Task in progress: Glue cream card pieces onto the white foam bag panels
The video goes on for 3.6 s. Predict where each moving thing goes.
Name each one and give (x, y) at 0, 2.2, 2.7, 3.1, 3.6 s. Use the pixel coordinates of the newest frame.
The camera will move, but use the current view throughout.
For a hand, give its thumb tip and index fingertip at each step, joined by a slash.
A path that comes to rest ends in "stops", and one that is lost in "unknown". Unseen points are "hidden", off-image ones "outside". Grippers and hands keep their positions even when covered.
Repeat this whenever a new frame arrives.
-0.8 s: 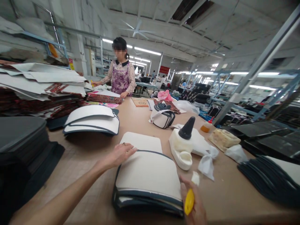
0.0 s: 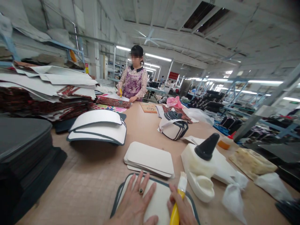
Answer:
yellow-handled glue brush: (178, 203) hidden (224, 215) (213, 211) (273, 202)
white foam panel with dark edge: (97, 119) (134, 122) (169, 199) (166, 201) (162, 200)
left hand: (152, 220)/(157, 183) (110, 128)/(127, 115) outside outside/(167, 190) (158, 204)/(162, 171)

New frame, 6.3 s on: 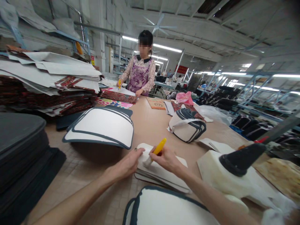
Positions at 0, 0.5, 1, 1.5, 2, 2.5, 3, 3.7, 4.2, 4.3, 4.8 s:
yellow-handled glue brush: (157, 151) (193, 168) (196, 178) (236, 159) outside outside outside outside outside outside outside
cream card piece: (162, 164) (163, 164) (163, 160) (179, 145) (221, 221) outside outside outside outside outside outside
right hand: (154, 155)/(154, 158) (185, 163)/(179, 161) (194, 180)/(185, 174) (220, 156)/(218, 147) outside outside outside outside outside outside outside

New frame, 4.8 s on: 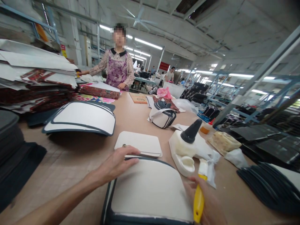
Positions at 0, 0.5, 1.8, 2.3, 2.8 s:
yellow-handled glue brush: (199, 196) (202, 199) hidden hidden (196, 187)
white foam panel with dark edge: (150, 192) (150, 192) (147, 178) (142, 182) (147, 197)
cream card piece: (150, 189) (150, 187) (149, 178) (145, 182) (149, 195)
left hand: (138, 160)/(141, 155) (175, 177)/(177, 161) (110, 165)/(124, 160) (116, 189)/(121, 163) (155, 191)/(161, 177)
right hand: (186, 186)/(188, 181) (187, 195)/(190, 187) unknown

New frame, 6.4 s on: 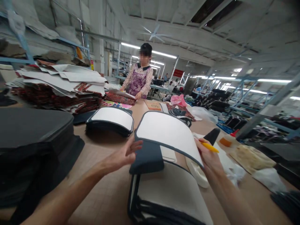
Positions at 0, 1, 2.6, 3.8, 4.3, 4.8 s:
yellow-handled glue brush: (208, 146) (245, 161) (232, 170) hidden (174, 144) (187, 136)
white foam panel with dark edge: (168, 134) (194, 141) (169, 182) stops
left hand: (138, 154)/(137, 133) (110, 108)/(92, 95) (170, 190)/(176, 175) (162, 196)/(165, 194) (166, 199)/(164, 195) (159, 188)/(160, 185)
right hand: (194, 139)/(200, 139) (221, 146)/(223, 147) (218, 163)/(217, 169) unknown

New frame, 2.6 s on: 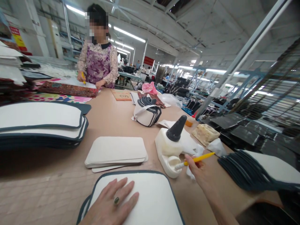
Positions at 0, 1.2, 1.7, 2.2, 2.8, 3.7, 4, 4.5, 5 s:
yellow-handled glue brush: (197, 159) hidden (134, 155) (152, 138) (113, 127) (122, 133) (112, 141) (155, 147) (158, 161)
left hand: outside/(140, 195) outside outside outside/(117, 223) (99, 164)/(102, 167) (91, 158)/(101, 148) (89, 160)/(100, 147) (90, 191)/(105, 189) outside

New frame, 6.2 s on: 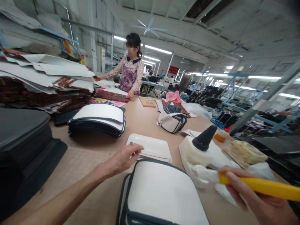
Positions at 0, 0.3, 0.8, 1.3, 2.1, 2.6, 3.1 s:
yellow-handled glue brush: (251, 184) (174, 149) (170, 151) (172, 150) (173, 138) (184, 117) (227, 129)
cream card piece: (150, 146) (151, 147) (149, 146) (149, 144) (151, 141) (155, 122) (168, 127)
left hand: (137, 159)/(144, 154) (133, 154)/(139, 147) (133, 151)/(138, 145) (134, 147)/(135, 147) (132, 141)/(134, 142) (121, 136)/(121, 126) (122, 134)/(128, 127)
right hand: (220, 175)/(213, 169) (169, 151)/(164, 146) (170, 158)/(164, 152) (169, 155)/(165, 151) (170, 139)/(166, 135) (174, 119)/(177, 113) (205, 126)/(210, 115)

